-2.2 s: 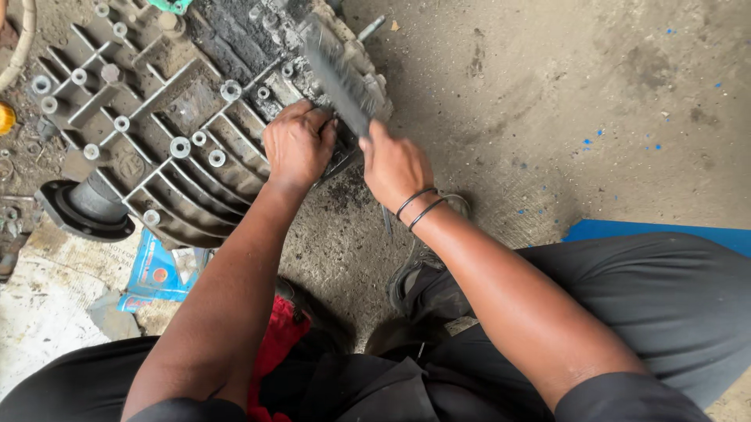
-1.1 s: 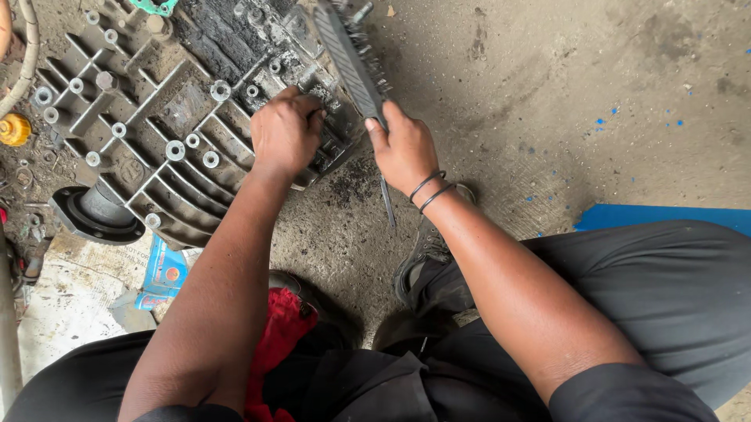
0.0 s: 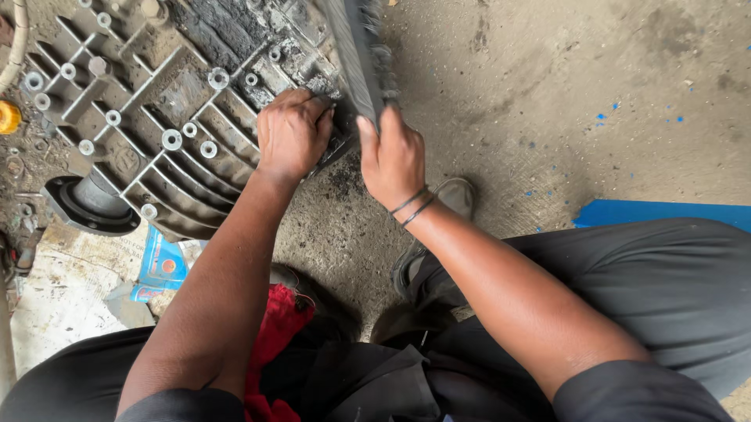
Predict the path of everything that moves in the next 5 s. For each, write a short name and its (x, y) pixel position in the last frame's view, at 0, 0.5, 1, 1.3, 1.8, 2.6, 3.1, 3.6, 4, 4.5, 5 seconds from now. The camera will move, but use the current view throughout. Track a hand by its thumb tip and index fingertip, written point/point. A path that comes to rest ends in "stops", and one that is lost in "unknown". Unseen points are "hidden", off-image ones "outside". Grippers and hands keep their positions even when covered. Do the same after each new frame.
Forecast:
dark gray wire brush: (361, 68) (397, 43) (370, 64) (338, 109) (351, 92) (349, 113) (369, 80) (335, 78) (319, 55) (319, 84) (349, 52)
left hand: (325, 117)/(324, 110) (316, 108)/(321, 102) (328, 113)/(327, 118) (332, 123)/(330, 115) (334, 124)/(330, 114) (334, 122)/(331, 115) (301, 97)/(301, 92) (299, 101)/(305, 96) stops
right hand: (362, 128)/(372, 135) (393, 90)/(399, 99) (376, 111)/(384, 116) (363, 143)/(371, 144) (364, 140)/(372, 146) (370, 146)/(380, 148) (375, 121)/(387, 125) (355, 120)/(368, 124) (345, 103)/(358, 105) (342, 107)/(355, 108) (359, 103)/(370, 108)

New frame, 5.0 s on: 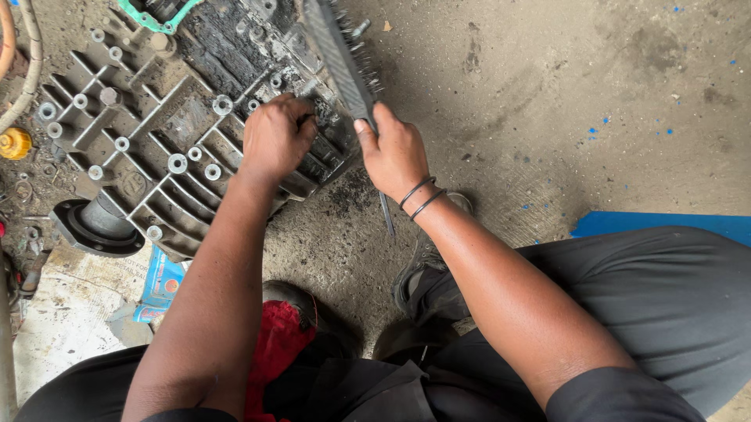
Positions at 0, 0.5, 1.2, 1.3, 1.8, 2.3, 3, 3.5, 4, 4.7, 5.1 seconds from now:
dark gray wire brush: (347, 75) (342, 82) (381, 74) (342, 111) (393, 72) (379, 77) (369, 84) (365, 87) (427, 144) (400, 143) (400, 143)
thin metal scraper blade: (387, 213) (387, 213) (387, 213) (387, 213) (387, 213) (387, 213) (387, 213) (387, 213) (387, 213) (386, 189) hidden
left hand: (304, 122)/(307, 117) (316, 124)/(317, 117) (325, 127)/(325, 118) (325, 129)/(324, 122) (310, 119)/(310, 113) (310, 112)/(314, 111) (317, 114)/(324, 110) (323, 108)/(326, 107) (318, 146)/(340, 137) (374, 231)/(371, 227) (392, 208)/(375, 211)
right hand: (358, 122)/(369, 127) (353, 126)/(368, 127) (369, 127)/(377, 131) (356, 143)/(363, 144) (381, 112)/(385, 119) (372, 120)/(378, 123) (366, 127)/(373, 129) (362, 128)/(372, 131) (419, 172)/(434, 163) (400, 218)/(400, 223) (404, 228)/(407, 231)

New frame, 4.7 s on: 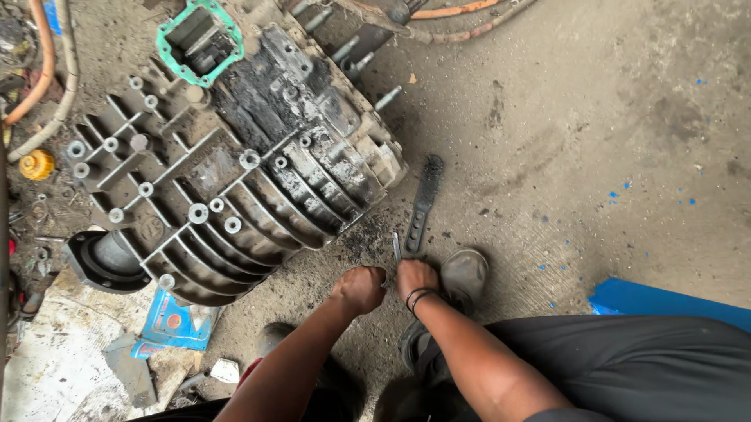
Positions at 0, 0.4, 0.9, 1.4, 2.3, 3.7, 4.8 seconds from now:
thin metal scraper blade: (397, 249) hidden hidden hidden (322, 226) (316, 216) (292, 216)
left hand: (381, 291)/(378, 284) (401, 267)/(383, 267) (404, 241)/(389, 245) (290, 208)/(283, 206) (275, 197)/(244, 165) (272, 194)/(244, 162) (273, 193)/(246, 159)
right hand: (407, 273)/(406, 277) (410, 283)/(412, 286) (397, 272)/(407, 261) (373, 208)/(376, 199) (354, 206)/(360, 219) (350, 196)/(359, 215) (345, 195)/(351, 216)

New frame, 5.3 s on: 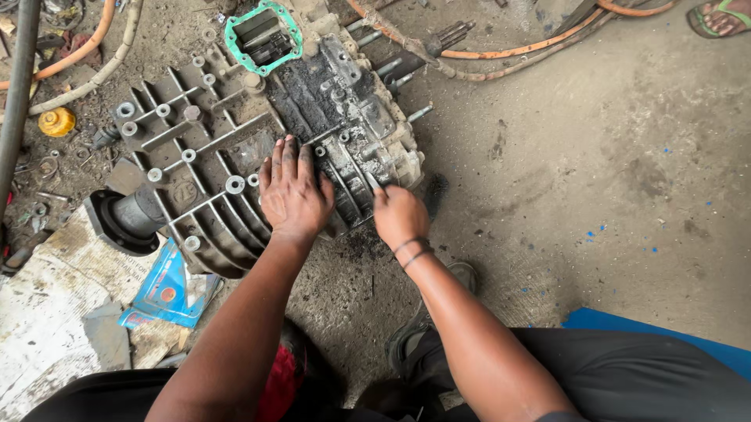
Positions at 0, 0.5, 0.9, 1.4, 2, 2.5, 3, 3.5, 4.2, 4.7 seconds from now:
thin metal scraper blade: (372, 182) (380, 193) (369, 177) (369, 181) (381, 196) (382, 200) (387, 210) (388, 219) (410, 196) (405, 194)
right hand: (378, 189)/(383, 206) (386, 202)/(392, 216) (375, 188)/(375, 206) (375, 187)/(377, 203) (386, 201)/(388, 217) (386, 204)/(392, 218) (391, 216)/(396, 230) (392, 226)/(395, 240) (412, 208)/(416, 205) (409, 200)/(414, 201)

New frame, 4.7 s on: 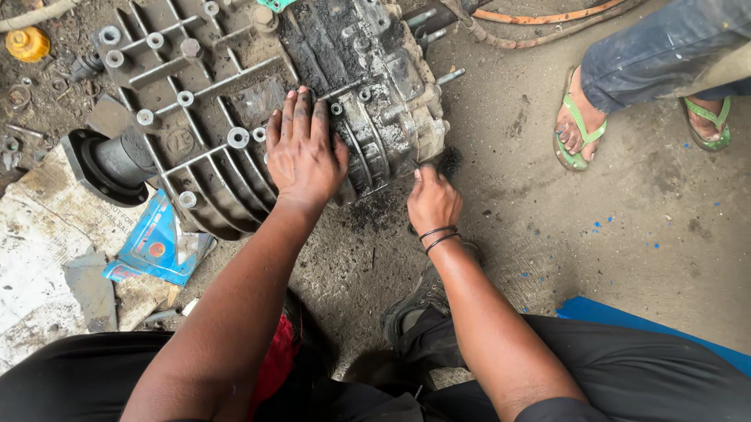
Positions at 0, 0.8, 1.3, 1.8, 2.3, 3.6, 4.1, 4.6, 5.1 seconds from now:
thin metal scraper blade: (415, 168) (415, 162) (396, 175) (418, 155) (418, 161) (412, 153) stops
right hand: (419, 174)/(424, 176) (417, 174)/(420, 176) (399, 180)/(399, 189) (418, 172)/(422, 174) (418, 166)/(423, 183) (413, 159)/(418, 173) (407, 156)/(408, 177) (407, 157)/(414, 172) (414, 161)/(420, 169)

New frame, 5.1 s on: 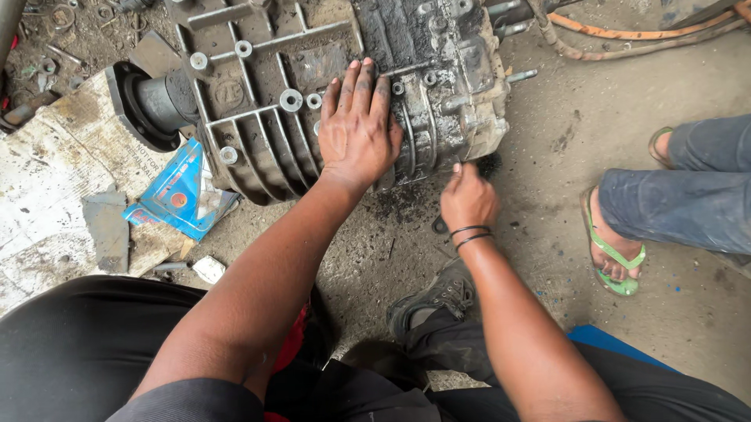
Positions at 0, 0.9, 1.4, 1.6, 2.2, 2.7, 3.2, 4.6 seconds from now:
right hand: (457, 168)/(460, 178) (447, 167)/(443, 180) (457, 173)/(462, 170) (451, 170)/(452, 178) (460, 172)/(465, 175) (452, 163)/(446, 173) (450, 167)/(443, 180) (450, 170)/(446, 181)

